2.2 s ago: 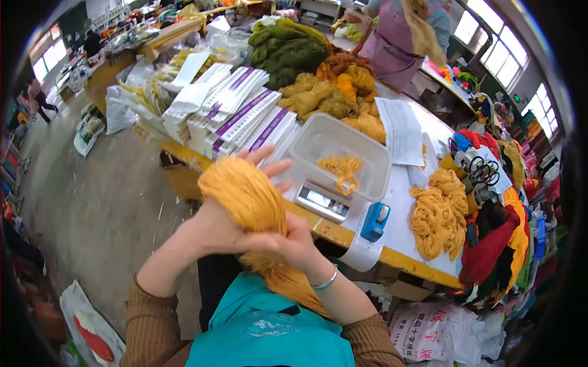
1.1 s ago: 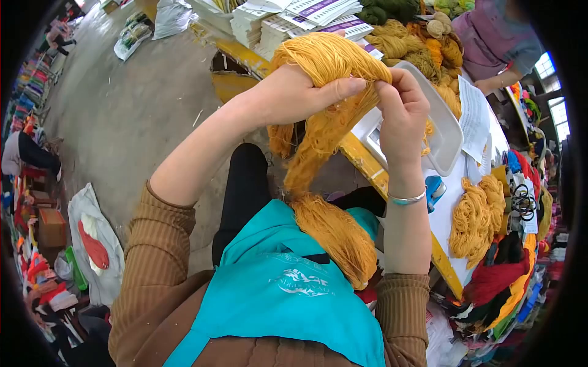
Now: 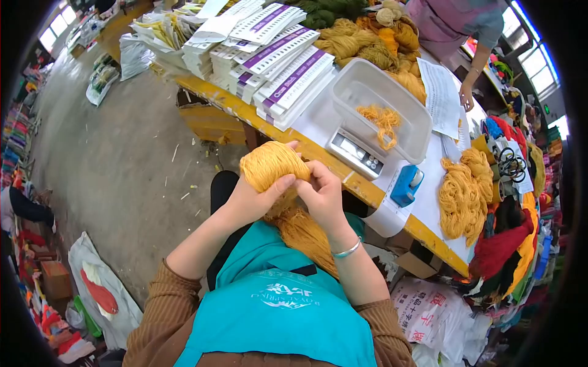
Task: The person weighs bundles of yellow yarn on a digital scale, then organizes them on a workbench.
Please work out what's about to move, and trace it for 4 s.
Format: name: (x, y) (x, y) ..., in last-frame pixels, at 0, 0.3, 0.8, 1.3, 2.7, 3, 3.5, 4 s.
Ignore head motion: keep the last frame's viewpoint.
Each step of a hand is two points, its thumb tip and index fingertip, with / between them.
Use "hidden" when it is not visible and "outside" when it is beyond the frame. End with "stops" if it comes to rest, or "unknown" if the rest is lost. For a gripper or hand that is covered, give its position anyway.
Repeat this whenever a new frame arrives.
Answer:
yellow yarn bundle: (268, 165) (269, 172) (264, 178) (256, 184) (159, 225) (139, 261) (148, 257) (173, 223)
yellow yarn bundle: hidden hidden hidden (303, 172) (312, 13) (450, 6) (444, 48) (385, 102)
left hand: (292, 177)/(298, 157) (284, 177)/(290, 162) (270, 172)/(282, 180) (273, 184)/(277, 183) (104, 259)/(108, 261) (104, 254)/(109, 256) (105, 251)/(109, 253) (121, 218)/(126, 224)
right hand: (297, 180)/(295, 171) (303, 177)/(301, 163) (309, 175)/(302, 164) (305, 164)/(306, 165) unknown

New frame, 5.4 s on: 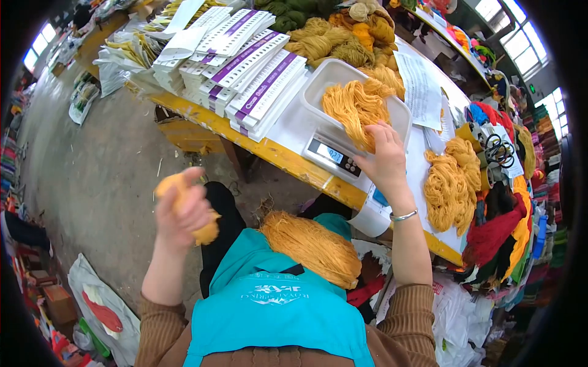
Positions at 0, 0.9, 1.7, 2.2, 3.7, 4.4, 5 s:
yellow yarn bundle: (188, 209) (271, 169) (274, 160) (278, 159) (131, 262) (157, 259) (152, 247)
yellow yarn bundle: (356, 110) (362, 112) (365, 108) (367, 108) (458, 26) (364, 109) (361, 122)
left hand: (170, 181)/(200, 173) (357, 143)/(352, 148) (357, 122)/(353, 126) (345, 116)/(349, 119) (88, 257)/(91, 254) (122, 268)/(118, 272) (139, 234)/(137, 248)
right hand: (363, 152)/(370, 129) (365, 153)/(370, 140) (370, 131)/(363, 125) (381, 119)/(378, 115) unknown

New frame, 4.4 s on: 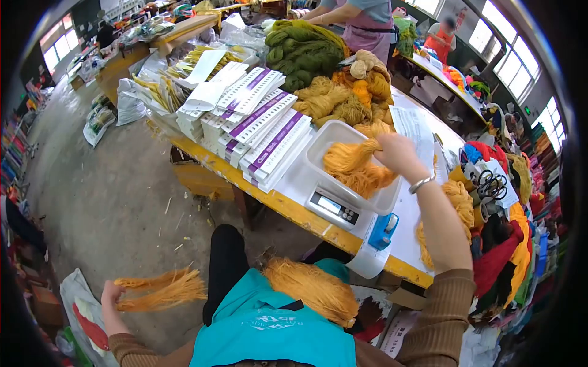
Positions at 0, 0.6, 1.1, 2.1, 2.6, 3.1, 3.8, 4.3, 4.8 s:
yellow yarn bundle: (161, 289) (159, 276) (200, 254) (248, 263) (246, 252) (232, 253) (168, 264) (184, 242) (250, 255)
yellow yarn bundle: (358, 165) (355, 177) (355, 177) (355, 177) (355, 177) (351, 173) (410, 99) (254, 244) (288, 268)
left hand: (124, 290)/(120, 293) (149, 262)/(145, 274) (196, 255)/(208, 257) (278, 278)/(281, 261) (270, 257)/(288, 257) (253, 252)/(272, 253) (157, 248)/(187, 239) (210, 204)/(236, 193) (282, 262)/(284, 285)
right hand: (378, 153)/(384, 147) (371, 212)/(376, 196) (450, 360)/(474, 352) (454, 357)/(487, 352) (361, 232)/(375, 213) (360, 198)/(360, 192) unknown

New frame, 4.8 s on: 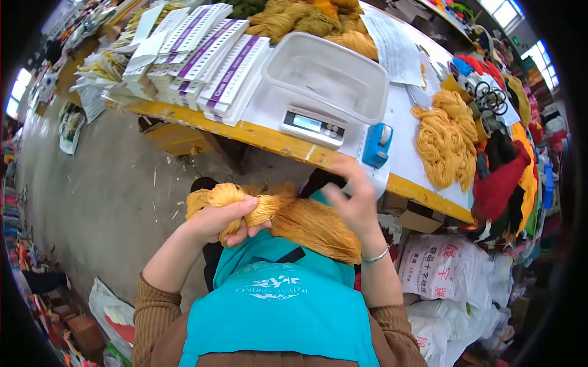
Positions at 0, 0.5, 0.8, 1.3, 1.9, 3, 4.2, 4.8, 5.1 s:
yellow yarn bundle: (216, 200) (230, 203) (235, 206) (237, 206) (240, 206) (228, 202) (204, 203) (208, 223) (208, 196)
yellow yarn bundle: (264, 206) (282, 207) (286, 208) (288, 209) (291, 208) (278, 199) (265, 205) (262, 196) (257, 203)
small white label: hidden hidden hidden hidden (381, 183) (412, 191) (263, 197) (255, 189) (250, 208)
left hand: (255, 200)/(266, 228) (270, 204)/(274, 226) (275, 211)/(273, 232) (277, 214)/(274, 234) (279, 213)/(278, 233) (267, 201)/(279, 214) (256, 194)/(261, 207) (254, 209)/(255, 189) (249, 200)/(249, 208)
right hand: (330, 188)/(335, 167) (374, 157)/(396, 136) (392, 171)/(403, 164) (383, 189)/(386, 184) (380, 188)/(384, 186) (418, 192)/(414, 195) (258, 203)/(254, 174) (264, 173)/(246, 172) (264, 210)/(251, 191)

